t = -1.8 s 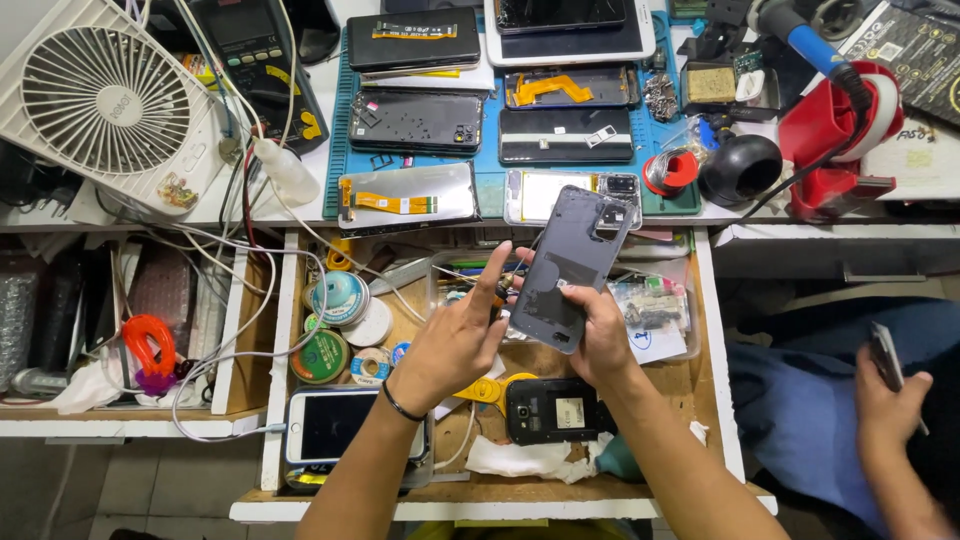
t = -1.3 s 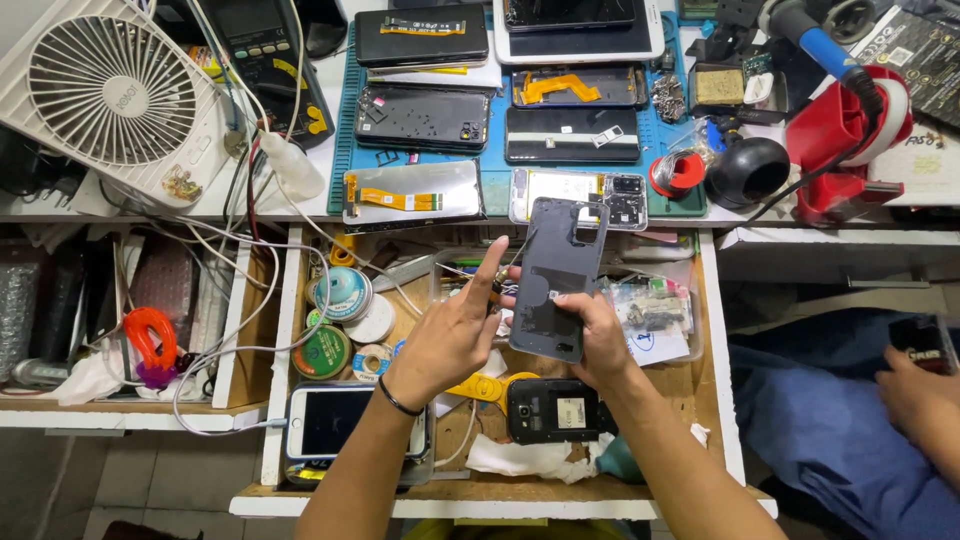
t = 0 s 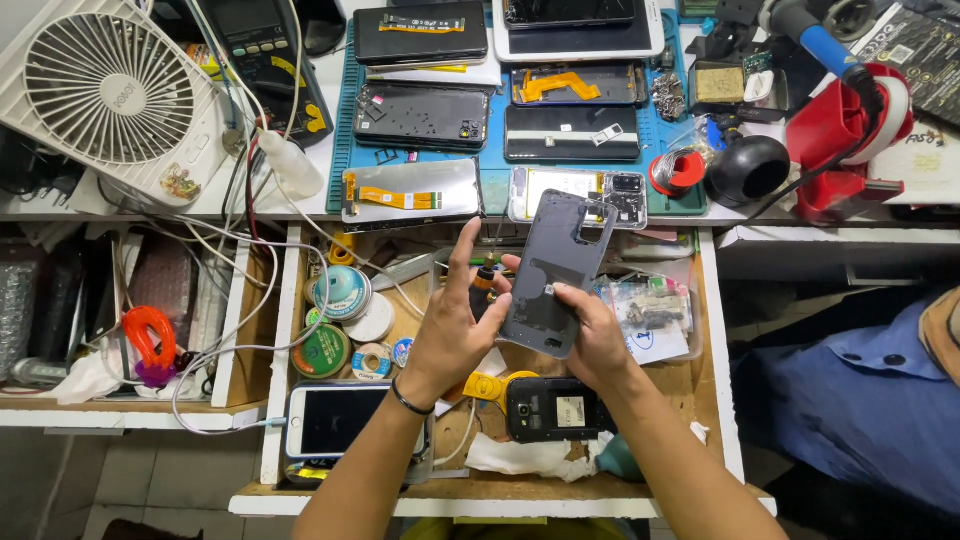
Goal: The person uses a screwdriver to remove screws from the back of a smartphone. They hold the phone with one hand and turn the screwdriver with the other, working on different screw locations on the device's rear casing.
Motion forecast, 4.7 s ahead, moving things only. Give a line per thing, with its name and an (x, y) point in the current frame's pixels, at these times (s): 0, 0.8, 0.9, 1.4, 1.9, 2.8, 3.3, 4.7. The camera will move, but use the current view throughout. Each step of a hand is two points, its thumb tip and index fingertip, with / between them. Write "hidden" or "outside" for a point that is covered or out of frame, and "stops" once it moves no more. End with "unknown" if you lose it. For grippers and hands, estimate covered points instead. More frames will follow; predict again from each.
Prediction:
orange and black screwdriver: (480, 295) (480, 299) (493, 301) (509, 323) (511, 323) (508, 326) (506, 324) (498, 324)
left hand: (504, 303)/(473, 222) (488, 308)/(496, 239) (494, 312)/(508, 240) (517, 335)/(536, 273) (516, 335)/(536, 272) (516, 333)/(536, 270) (514, 332)/(533, 268) (508, 328)/(526, 268)
right hand: (556, 289)/(523, 256) (582, 273)/(554, 233) (581, 275)/(560, 229) (571, 280)/(555, 232) stops

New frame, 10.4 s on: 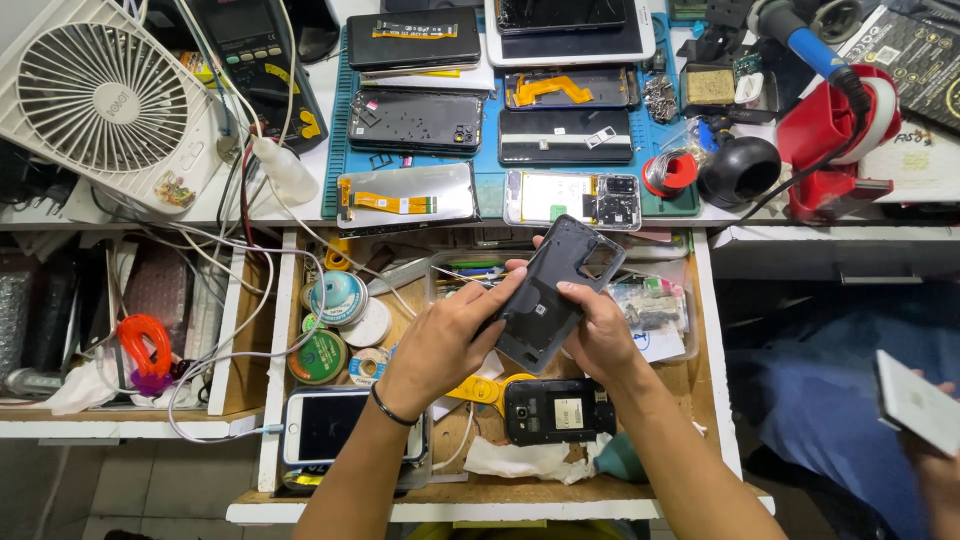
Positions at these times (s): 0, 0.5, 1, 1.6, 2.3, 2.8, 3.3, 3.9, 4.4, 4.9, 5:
dark gray phone back cover: (558, 293) (557, 293) (555, 295) (570, 306) (533, 359) (586, 289) (580, 290) (577, 293) stops
orange and black screwdriver: (487, 322) (488, 323) (486, 321) (443, 296) (422, 279) (505, 293) (507, 302) (503, 295) stops
left hand: (500, 324)/(519, 269) (499, 323)/(520, 269) (498, 322)/(519, 265) (462, 272)/(443, 236) (411, 256)/(401, 219) (520, 310)/(521, 257) (508, 320)/(513, 277) (505, 313)/(510, 269) stops
right hand: (562, 287)/(540, 238) (561, 287)/(537, 242) (557, 294)/(539, 244) (584, 293)/(533, 246) (533, 329)/(482, 335) (594, 271)/(571, 224) (593, 280)/(567, 228) (589, 280)/(563, 230) stops

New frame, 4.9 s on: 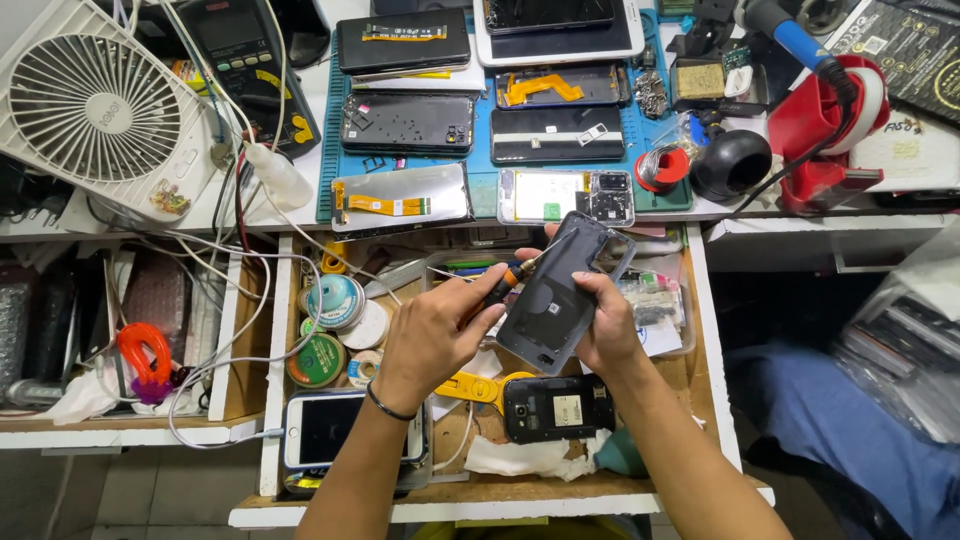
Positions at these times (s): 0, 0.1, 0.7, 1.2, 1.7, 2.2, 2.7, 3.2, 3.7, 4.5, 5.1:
left hand: (501, 308)/(503, 264) (499, 308)/(501, 264) (493, 304)/(494, 265) (493, 303)/(498, 259) (494, 305)/(496, 262) (497, 312)/(504, 269) (491, 307)/(499, 265) (483, 300)/(488, 258) (493, 306)/(497, 263) stops
right hand: (578, 279)/(549, 228) (579, 277)/(551, 228) (577, 278)/(550, 228) (575, 283)/(543, 232) (573, 283)/(538, 236) (569, 282)/(536, 239) (570, 289)/(535, 243) (562, 282)/(538, 257) (568, 277)/(544, 252) (565, 289)/(537, 258) (576, 282)/(547, 240)

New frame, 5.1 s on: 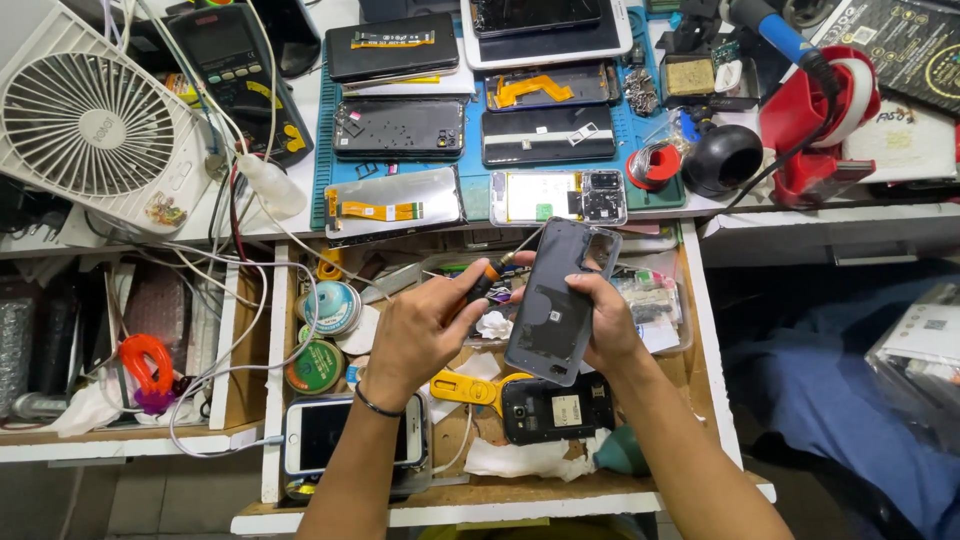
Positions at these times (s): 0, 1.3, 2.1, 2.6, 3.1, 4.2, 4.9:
dark gray phone back cover: (562, 300) (567, 304) (557, 321) (520, 312) (551, 295) (639, 274) (650, 284)
orange and black screwdriver: (478, 288) (469, 286) (432, 274) (396, 271) (425, 286) (495, 293) (511, 306)
left hand: (485, 304)/(487, 260) (472, 300)/(477, 260) (475, 284)/(455, 257) (446, 270)/(425, 267) (472, 278)/(449, 277) (509, 305)/(510, 277) (524, 321)/(527, 281)
right hand: (568, 282)/(539, 241) (562, 279)/(541, 260) (553, 307)/(523, 268) (609, 259)/(509, 274) (515, 314)/(483, 335) (591, 255)/(552, 236) (605, 258)/(541, 260)

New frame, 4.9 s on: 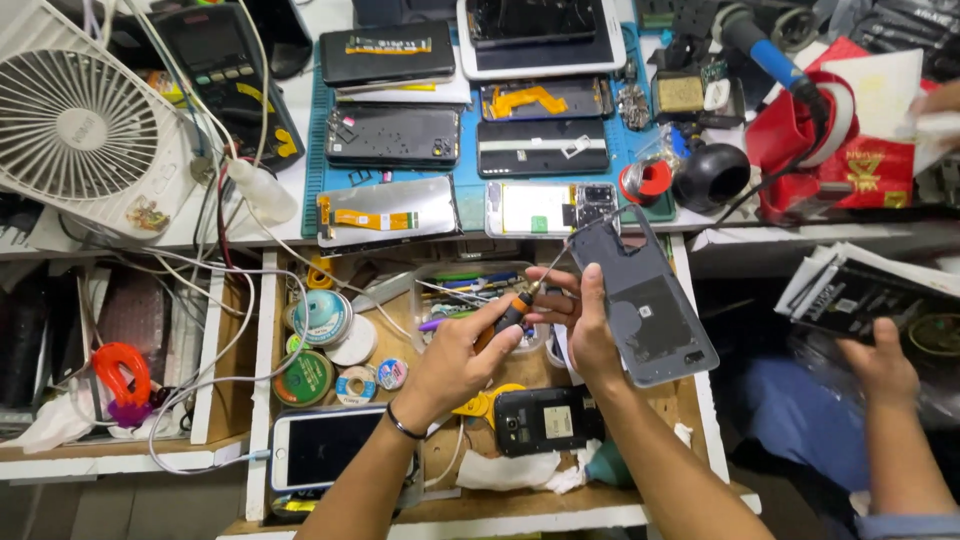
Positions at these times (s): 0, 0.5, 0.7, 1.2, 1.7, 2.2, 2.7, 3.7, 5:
dark gray phone back cover: (642, 295) (640, 292) (640, 292) (636, 285) (638, 285) (629, 285) (619, 283) stops
left hand: (520, 334)/(523, 293) (516, 330)/(517, 288) (512, 328)/(513, 286) (515, 332)/(513, 289) (515, 334)/(513, 289) (512, 329)/(511, 286) (515, 331)/(515, 285) (513, 330)/(511, 284) (506, 324)/(505, 281)
right hand: (598, 270)/(534, 271) (594, 268)/(534, 273) (594, 266)/(533, 267) (589, 266)/(531, 267) (591, 266)/(534, 265) (582, 271)/(530, 267) (567, 274)/(525, 263) stops

